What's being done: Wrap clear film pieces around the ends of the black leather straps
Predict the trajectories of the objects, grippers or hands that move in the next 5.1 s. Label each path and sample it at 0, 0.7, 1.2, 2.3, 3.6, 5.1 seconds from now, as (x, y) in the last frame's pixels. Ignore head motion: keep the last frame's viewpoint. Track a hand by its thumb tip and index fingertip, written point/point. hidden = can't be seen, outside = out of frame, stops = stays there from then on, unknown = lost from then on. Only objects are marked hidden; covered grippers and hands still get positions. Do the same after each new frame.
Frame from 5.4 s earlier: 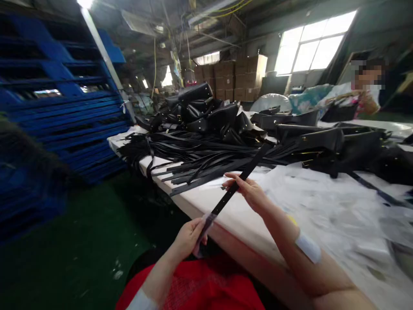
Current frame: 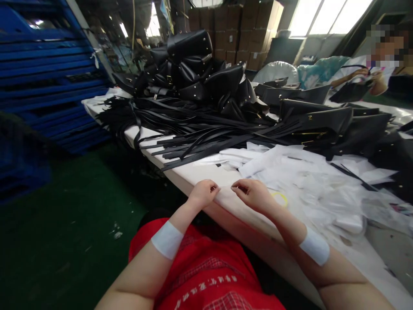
clear film sleeve: (224, 182) (221, 185) (297, 153) (299, 154) (277, 158) (157, 230)
left hand: (219, 189)/(219, 191) (217, 193)/(216, 198) (249, 205)/(248, 208) (276, 203)/(278, 202) (278, 206)/(282, 195) (109, 199)/(108, 198)
right hand: (234, 190)/(232, 190) (229, 195)/(227, 192) (330, 147)/(325, 147) (324, 147)/(317, 150) (292, 154)/(289, 156) (193, 135)/(194, 137)

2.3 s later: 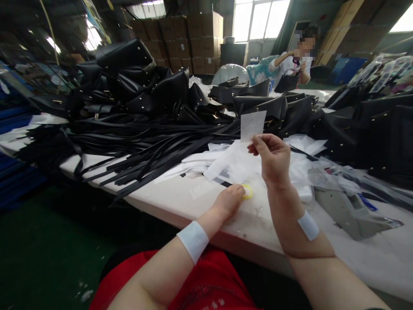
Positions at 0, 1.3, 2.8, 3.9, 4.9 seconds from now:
clear film sleeve: (241, 148) (226, 157) (102, 286) (145, 247) (153, 254)
black leather strap: hidden hidden (148, 165) (170, 185) (175, 188)
left hand: (243, 198)/(245, 196) (243, 202)/(244, 189) outside/(7, 275) (139, 234)/(139, 237) (149, 240)/(151, 241)
right hand: (254, 138)/(252, 142) (232, 151)/(234, 153) (147, 151)/(150, 152) (167, 191)/(165, 184) (180, 178)/(177, 170)

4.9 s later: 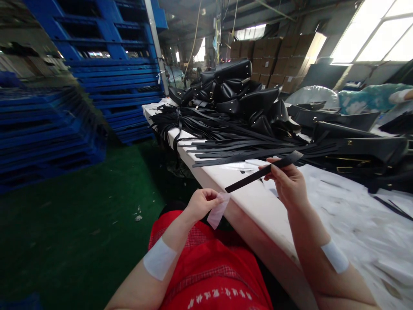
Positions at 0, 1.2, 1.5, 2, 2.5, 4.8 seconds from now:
clear film sleeve: (217, 212) (212, 218) (218, 209) (229, 201) (225, 210) hidden
black leather strap: (261, 173) (242, 187) (238, 183) (246, 177) (242, 183) hidden
left hand: (224, 200)/(221, 201) (219, 196)/(218, 203) (224, 189)/(227, 192) (229, 189)/(230, 194) (228, 190)/(229, 195) (244, 198)/(239, 192)
right hand: (271, 167)/(267, 161) (273, 160)/(264, 161) (234, 183)/(226, 181) (244, 177)/(235, 176) (247, 177)/(241, 179) unknown

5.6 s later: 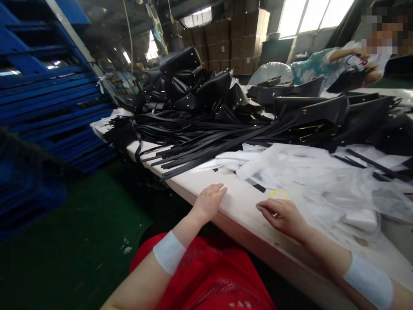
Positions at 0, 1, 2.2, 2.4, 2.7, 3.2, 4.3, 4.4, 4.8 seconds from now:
clear film sleeve: hidden hidden (198, 208) (196, 218) (184, 228) (183, 224) (196, 233) (194, 233) (187, 232)
black leather strap: hidden hidden hidden hidden (200, 161) (198, 167) (205, 175) (202, 179) (201, 184)
right hand: (260, 211)/(258, 211) (248, 214)/(246, 217) (202, 212)/(210, 219) (198, 196)/(201, 195) (204, 153)/(204, 156) (189, 169)/(194, 170) (184, 209)/(186, 210) (184, 207)/(186, 210) (205, 169)/(204, 173)

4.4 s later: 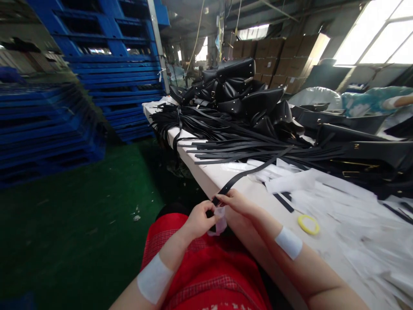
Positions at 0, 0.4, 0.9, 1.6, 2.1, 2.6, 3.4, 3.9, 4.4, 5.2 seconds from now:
clear film sleeve: (220, 221) (212, 219) (210, 225) (216, 230) (216, 224) (208, 232) (217, 219) (231, 224) (229, 216) (243, 202)
black leather strap: (237, 177) (240, 180) (241, 185) (247, 184) (246, 185) (237, 189) (236, 185) (256, 188) (245, 192) (244, 195)
left hand: (219, 216)/(217, 218) (212, 214)/(210, 215) (213, 214)/(212, 218) (222, 221)/(224, 227) (221, 217)/(221, 220) (220, 210)/(219, 222) (231, 186)/(232, 199) (244, 200)/(235, 213) (241, 193)/(235, 208) (233, 191)/(230, 190)
right hand: (217, 195)/(216, 199) (251, 167)/(244, 172) (252, 169)/(246, 173) (257, 168)/(251, 173) (256, 169)/(250, 172) (253, 165)/(246, 167) (249, 168)/(241, 169) (278, 155)/(265, 158) (264, 160)/(252, 165) (254, 176)/(254, 185)

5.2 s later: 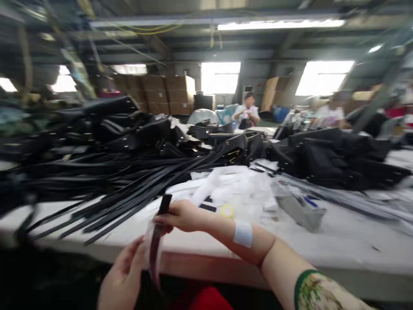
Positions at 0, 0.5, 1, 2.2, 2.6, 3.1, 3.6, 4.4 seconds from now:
clear film sleeve: (154, 254) (263, 136) hidden hidden hidden hidden hidden hidden
black leather strap: (156, 244) (271, 132) hidden hidden hidden hidden hidden hidden
clear film sleeve: hidden hidden hidden (205, 187) (186, 213) (154, 252) outside (148, 283)
black leather strap: hidden hidden hidden hidden hidden hidden (136, 209) (157, 215)
right hand: (154, 218)/(163, 223) (383, 106)/(372, 111) unknown

